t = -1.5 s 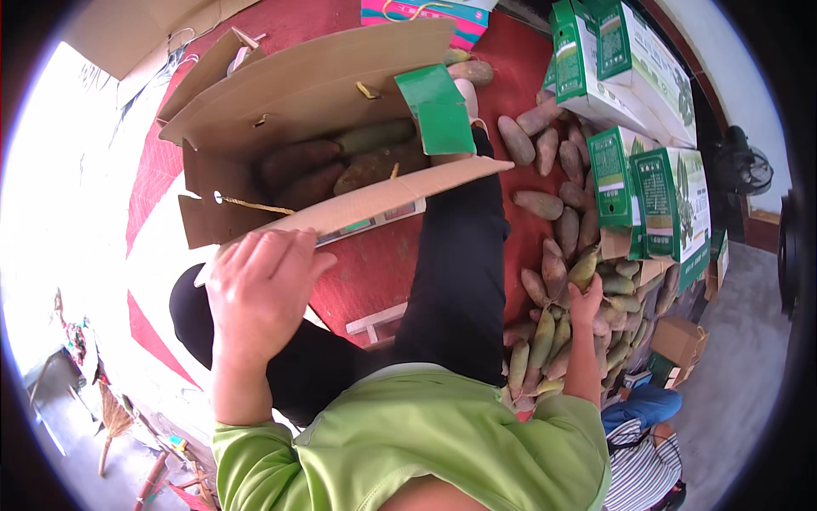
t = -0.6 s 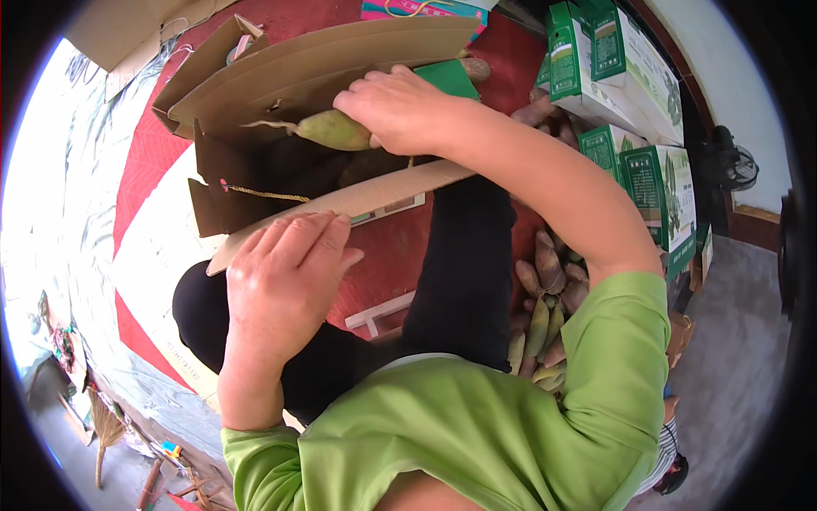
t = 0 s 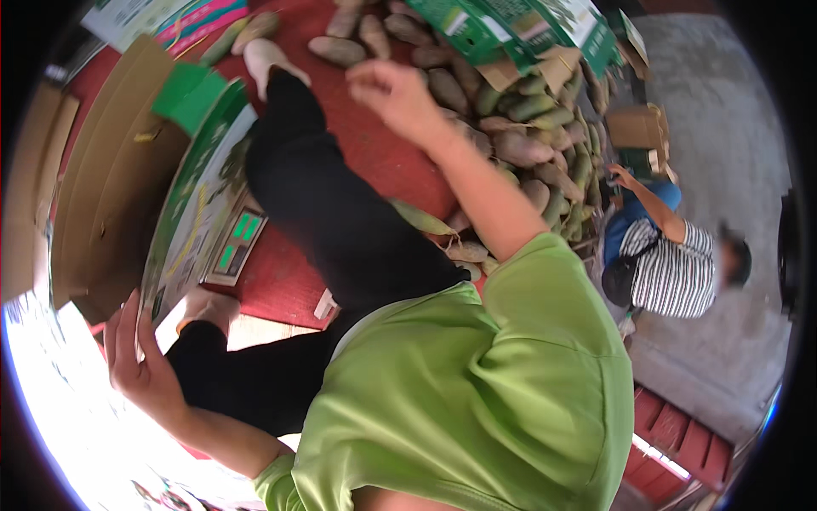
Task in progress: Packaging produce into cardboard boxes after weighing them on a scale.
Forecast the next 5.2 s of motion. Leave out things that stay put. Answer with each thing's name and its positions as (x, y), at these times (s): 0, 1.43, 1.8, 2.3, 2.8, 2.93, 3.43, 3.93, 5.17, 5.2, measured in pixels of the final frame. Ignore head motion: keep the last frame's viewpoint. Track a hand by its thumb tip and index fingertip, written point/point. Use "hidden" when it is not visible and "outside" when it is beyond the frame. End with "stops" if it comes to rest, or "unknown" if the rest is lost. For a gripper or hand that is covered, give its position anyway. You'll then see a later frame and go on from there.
green radish with thin root: hidden (545, 204) (545, 194) (518, 53) (213, 158) (120, 243) hidden hidden hidden hidden
left hand: (137, 317)/(131, 297) (94, 318)/(91, 303) (100, 316)/(96, 300) (144, 313)/(134, 302) (147, 304)/(139, 299) (144, 304)/(137, 298) (140, 302)/(129, 293) (137, 304)/(126, 290) (118, 309)/(114, 293) (119, 308)/(115, 292)
right hand: (352, 95)/(348, 81) (537, 214)/(553, 211) (535, 201)/(557, 196) (505, 70)/(536, 40) unknown

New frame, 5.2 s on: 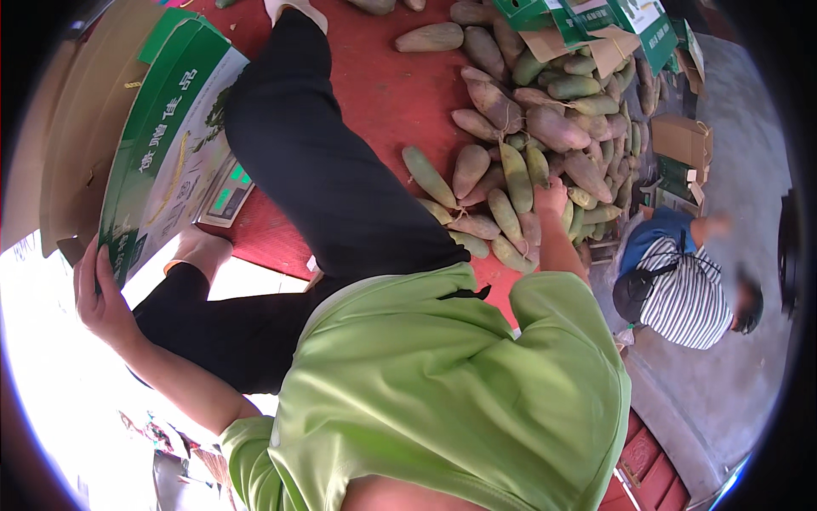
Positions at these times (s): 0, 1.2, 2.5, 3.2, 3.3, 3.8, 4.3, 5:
green and white cardboard box: (143, 141) (143, 141) (125, 172) (143, 125) (127, 138) (89, 347) (200, 423) (250, 405)
green radish with long root: (537, 165) outside (86, 216) (86, 216) (86, 216) (86, 216) hidden hidden
left hand: (98, 254)/(96, 238) (135, 253)/(121, 240) (104, 247)/(87, 235) (125, 229)/(126, 225) (113, 250)/(113, 245) (134, 416)/(134, 421) (245, 466)/(243, 467) (232, 440)/(225, 432)
right hand: (537, 187)/(547, 177) outside outside (118, 10)/(118, 3) unknown

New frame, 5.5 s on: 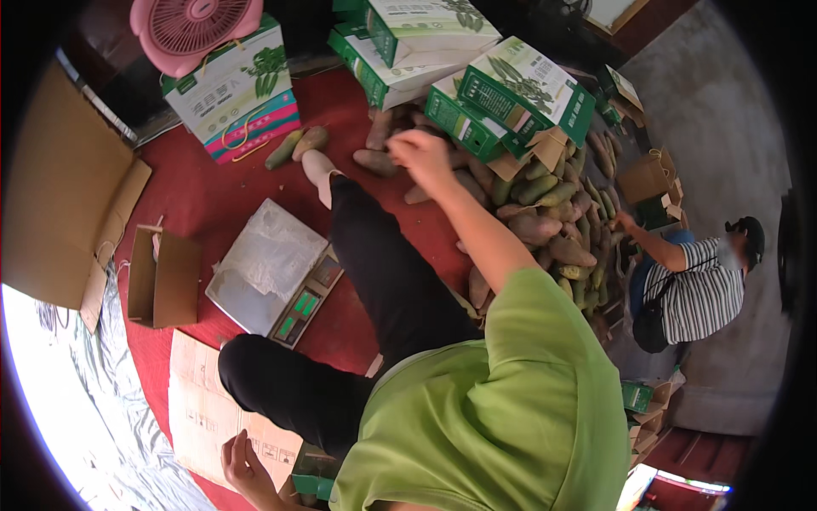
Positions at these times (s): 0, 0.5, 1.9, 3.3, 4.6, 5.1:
green and white cardboard box: (526, 92) (525, 92) (539, 100) (222, 265) (240, 256) (240, 256)
yellowish green radish: (515, 276) (515, 276) (515, 276) hidden (507, 268) (490, 244)
left hand: (243, 446)/(242, 438) (261, 376)/(261, 364) (242, 289)/(242, 281) (215, 331)/(212, 312) (213, 335)/(213, 319) (227, 333)/(228, 311)
right hand: (388, 147)/(384, 148) (547, 138)/(548, 142) (585, 89)/(584, 78) (308, 218)/(299, 216) (509, 282)/(517, 265) (493, 265)/(498, 237)

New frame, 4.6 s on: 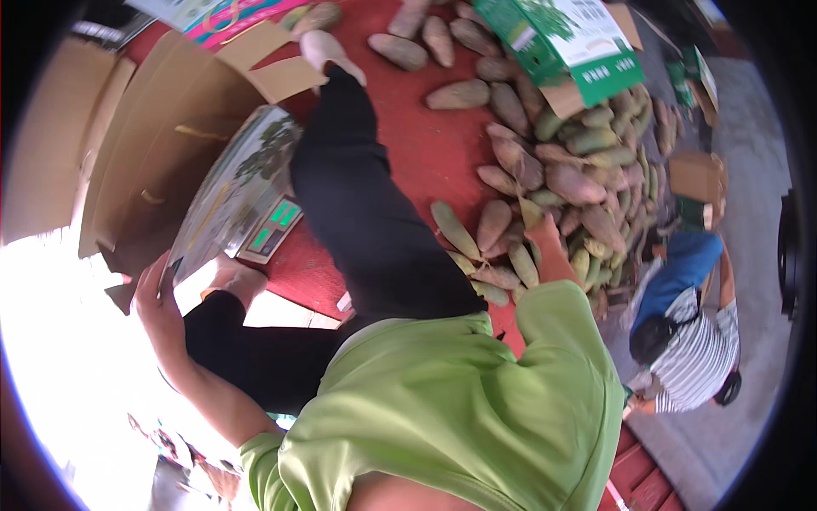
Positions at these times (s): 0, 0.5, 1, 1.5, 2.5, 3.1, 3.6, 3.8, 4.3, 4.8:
yellowish green radish: (531, 215) (523, 185) (160, 39) (222, 182) hidden (263, 161) stops
large purple radish: (574, 184) (574, 184) (574, 184) (572, 183) (569, 182) (573, 175) (485, 27) (268, 21) (236, 161) (247, 143)
left hand: (163, 277)/(163, 257) (174, 280)/(174, 253) (180, 288)/(182, 260) (177, 289)/(179, 257) (170, 280)/(171, 262) (182, 290)/(179, 260) (196, 290)/(187, 261) (198, 290)/(187, 261) (189, 290)/(187, 261) (172, 288)/(173, 260)
right hand: (528, 231)/(542, 214) (517, 209)/(533, 179) (243, 68)/(220, 5) (259, 164)/(253, 150) (589, 181)/(589, 203) (584, 168)/(584, 178) (475, 48)/outside (257, 80)/outside (237, 167)/(218, 149) (339, 51)/(331, 30)

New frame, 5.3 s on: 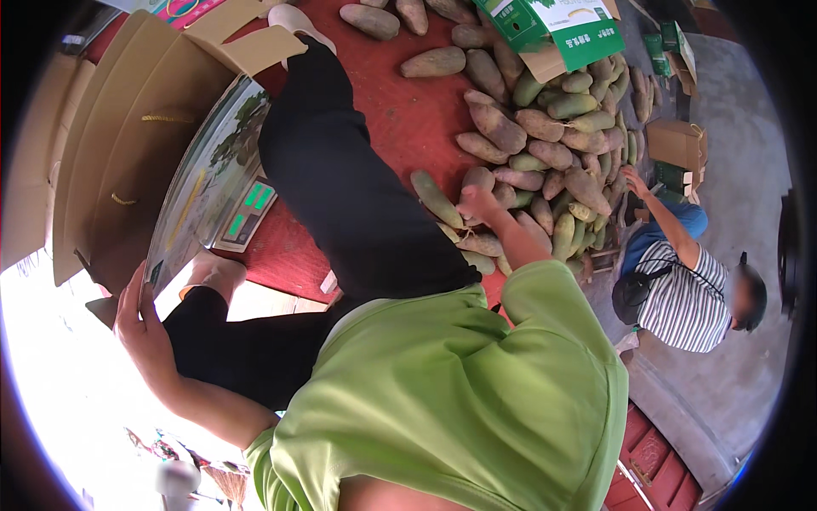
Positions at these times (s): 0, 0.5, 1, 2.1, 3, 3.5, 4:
long green radish: (435, 198) (424, 195) (450, 177) (176, 196) hidden hidden (195, 183)
small purple radish: (477, 181) (477, 181) (477, 181) (477, 181) (477, 181) (442, 188) (436, 157)
left hand: (140, 286)/(140, 265) (146, 298)/(144, 265) (158, 300)/(152, 266) (154, 295)/(152, 258) (141, 282)/(141, 259) (141, 290)/(140, 263) (155, 302)/(152, 263)
right hand: (459, 208)/(463, 195) (435, 218)/(444, 193) (445, 190)/(454, 167) (158, 219)/(143, 208) (484, 193)/(496, 184) (436, 190)/(463, 168) (430, 171)/(455, 141)

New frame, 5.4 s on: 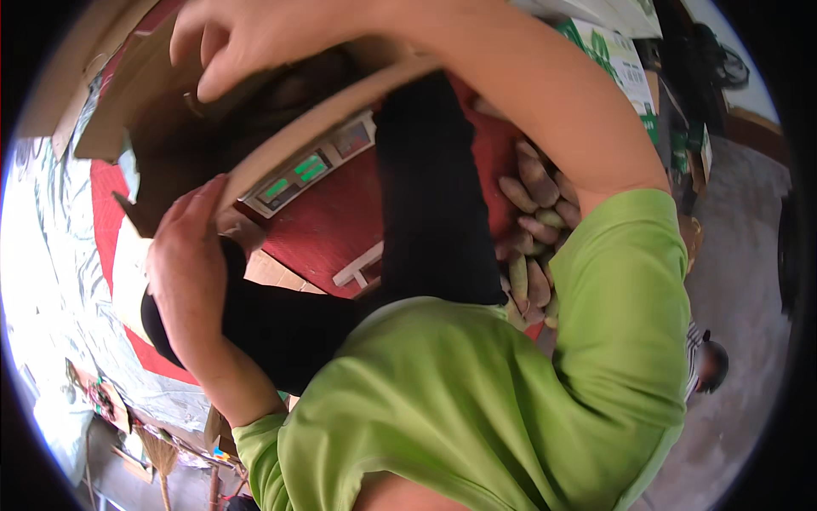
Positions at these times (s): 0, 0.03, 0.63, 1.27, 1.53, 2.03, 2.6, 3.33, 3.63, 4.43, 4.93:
pale green radish: (466, 261) (466, 261) (466, 261) (490, 208) (506, 170) (545, 54) (280, 84) hidden hidden (309, 101) (309, 101)
smooth green radish: (518, 278) (518, 278) (518, 278) (518, 278) (518, 278) (518, 278) (518, 278) (518, 278) (514, 261) (533, 201) outside
left hand: (203, 216)/(217, 177) (205, 210)/(220, 172) (182, 207)/(190, 180) (186, 216)/(198, 181) (197, 227)/(215, 180) (213, 227)/(222, 182) (206, 221)/(221, 175) (184, 202)/(189, 177) (189, 207)/(193, 182) (217, 227)/(220, 185) (215, 224)/(220, 181)
right hand: (205, 100)/(185, 60) (244, 69)/(222, 28) (483, 235)/(483, 220) (436, 254)/(442, 243) (448, 245)/(459, 229) (533, 82)/(553, 42) (303, 81)/(273, 43) (534, 241)/(544, 228) (506, 271)/(518, 252) (544, 207)/(556, 184) unknown

